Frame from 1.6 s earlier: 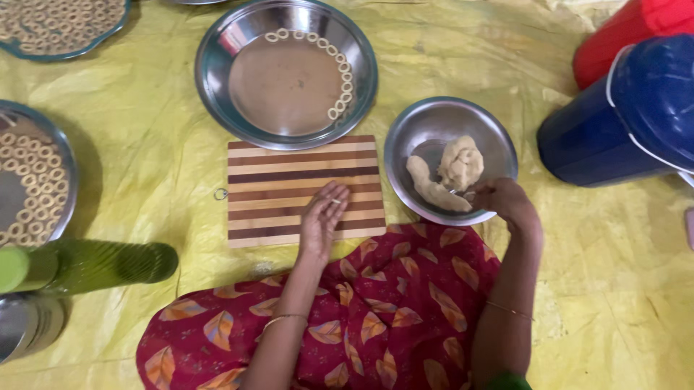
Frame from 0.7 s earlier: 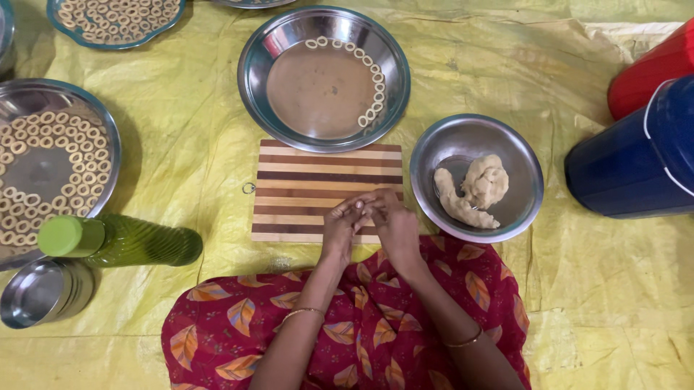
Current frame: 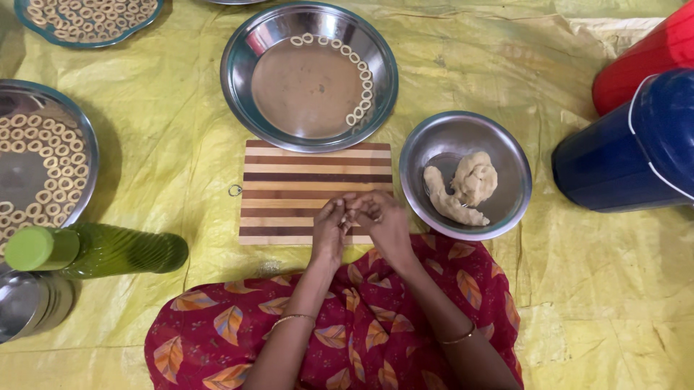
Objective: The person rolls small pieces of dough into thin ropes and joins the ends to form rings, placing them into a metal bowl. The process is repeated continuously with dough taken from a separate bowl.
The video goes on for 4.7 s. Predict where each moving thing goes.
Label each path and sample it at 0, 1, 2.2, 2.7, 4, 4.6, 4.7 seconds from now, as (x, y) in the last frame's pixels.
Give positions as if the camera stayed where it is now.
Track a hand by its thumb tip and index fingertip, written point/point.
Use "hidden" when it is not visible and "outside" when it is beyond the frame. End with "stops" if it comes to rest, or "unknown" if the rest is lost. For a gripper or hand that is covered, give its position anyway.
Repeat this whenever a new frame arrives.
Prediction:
left hand: (340, 198)/(355, 196) (354, 204)/(355, 186) (312, 206)/(336, 178) (325, 220)/(329, 186) (321, 206)/(354, 177) (321, 201)/(358, 180) (329, 205)/(358, 183)
right hand: (357, 214)/(358, 205) (355, 176)/(371, 161) (314, 220)/(322, 184) (319, 229)/(314, 195) (331, 195)/(363, 175) (289, 243)/(291, 199) (311, 206)/(318, 165)

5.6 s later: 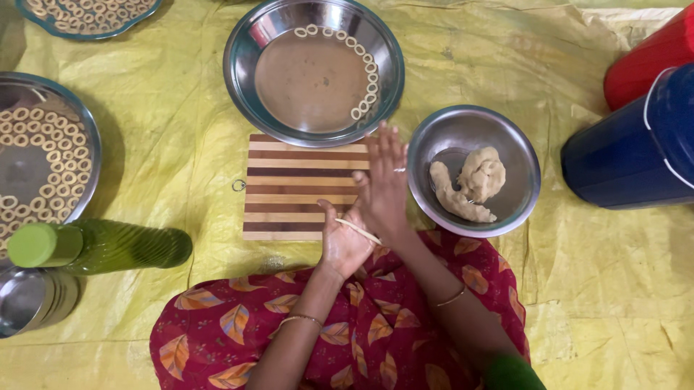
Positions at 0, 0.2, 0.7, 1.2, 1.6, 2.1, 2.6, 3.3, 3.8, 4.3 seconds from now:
small piece of pale dough: (358, 231) (330, 231) (357, 238) (358, 236) (358, 233) (358, 234) (357, 234) (338, 222) (344, 225) (351, 229)
left hand: (317, 202)/(352, 224) (312, 200)/(350, 182) (315, 201)/(366, 193) (314, 214)/(345, 174) (321, 197)/(376, 193) (320, 206)/(357, 176) (317, 202)/(372, 187) (316, 198)/(363, 191) (315, 204)/(344, 185) (311, 198)/(363, 187)
right hand: (359, 172)/(371, 133) (323, 205)/(333, 162) (362, 169)/(380, 127) (313, 198)/(341, 172) (372, 159)/(391, 122) (332, 191)/(363, 174) (390, 148)/(407, 113) (334, 188)/(345, 158) (324, 193)/(336, 154) (343, 171)/(361, 139)

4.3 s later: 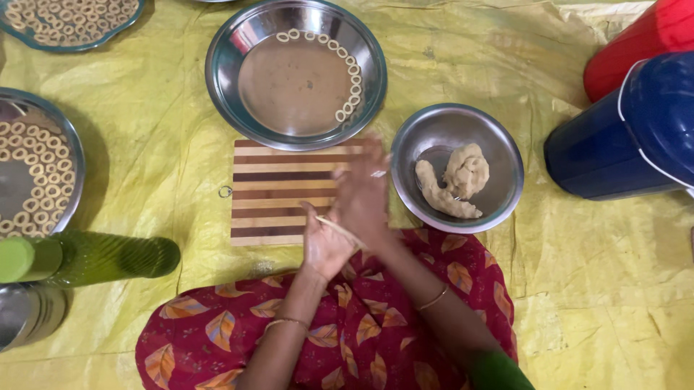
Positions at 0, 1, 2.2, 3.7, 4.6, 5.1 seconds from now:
small piece of pale dough: (340, 230) (354, 224) (358, 223) hidden (302, 198) (348, 174)
left hand: (299, 200)/(352, 187) (307, 197)/(367, 185) (309, 197)/(374, 182) (306, 208)/(346, 178) (249, 192)/(296, 152) (327, 189)/(341, 188)
right hand: (331, 172)/(348, 139) (366, 151)/(386, 115) (435, 127)/(457, 100) (296, 249)/(290, 212) (333, 203)/(324, 196) (371, 163)/(361, 162)

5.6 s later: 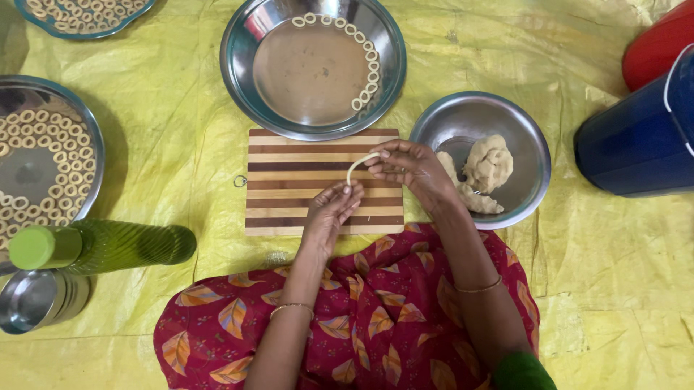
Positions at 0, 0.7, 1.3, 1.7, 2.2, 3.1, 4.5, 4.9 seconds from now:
small piece of pale dough: (356, 165) (341, 175) (344, 175) (348, 178) (347, 180) (345, 183) (361, 188) (363, 190)
right hand: (385, 153)/(375, 152) (355, 180)/(353, 169) (357, 179)/(355, 171) (361, 182)/(356, 170) (359, 186)/(356, 168) (464, 148)/(462, 147) (368, 185)/(363, 178) (367, 186)/(362, 181)

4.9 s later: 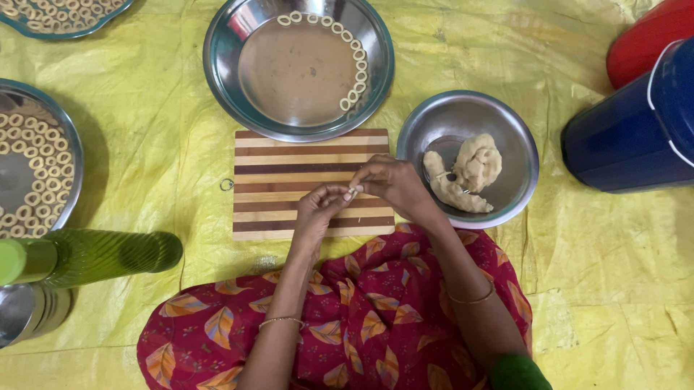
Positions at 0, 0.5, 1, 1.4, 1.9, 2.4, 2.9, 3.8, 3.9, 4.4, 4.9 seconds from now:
small piece of pale dough: (354, 192) (351, 193) (344, 188) (344, 185) (343, 188) (346, 188) (345, 190) (331, 187) (331, 184) (315, 109) (330, 111)
left hand: (349, 199)/(350, 193) (347, 200)/(348, 192) (344, 193)/(341, 187) (336, 186)/(340, 178) (340, 192)/(341, 185) (331, 193)/(341, 186) (338, 199)/(339, 187) (328, 191)/(326, 180) (328, 192)/(325, 180) (315, 109)/(313, 99) (323, 113)/(328, 94)
right hand: (358, 187)/(353, 182) (355, 192)/(351, 185) (356, 190)/(351, 180) (352, 190)/(353, 184) (350, 190)/(352, 184) (353, 185)/(355, 179) (353, 188)/(349, 183) (351, 181)/(349, 170) (346, 182)/(347, 177) (321, 193)/(324, 195) (327, 194)/(325, 195)

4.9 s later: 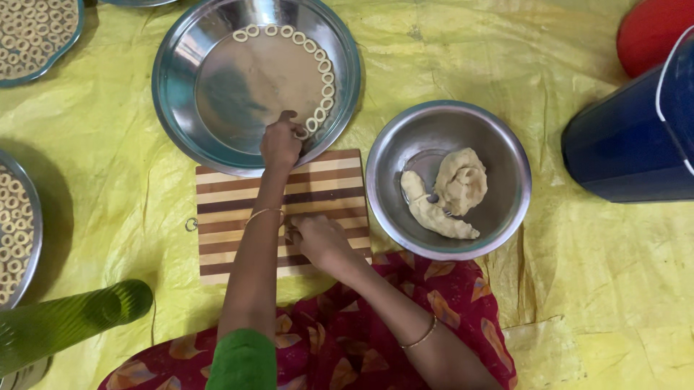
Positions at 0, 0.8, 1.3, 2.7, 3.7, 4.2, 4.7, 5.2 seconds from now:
small piece of pale dough: (301, 133) (284, 143) stops
left hand: (293, 137)/(296, 116) (253, 187)/(253, 175) outside unknown
right hand: (296, 233)/(295, 233) (317, 234)/(317, 229) (347, 259)/(344, 249) (477, 183)/(474, 167) (455, 200)/(462, 189) (462, 194)/(462, 188) (455, 194)/(454, 188) (239, 314)/(240, 291)

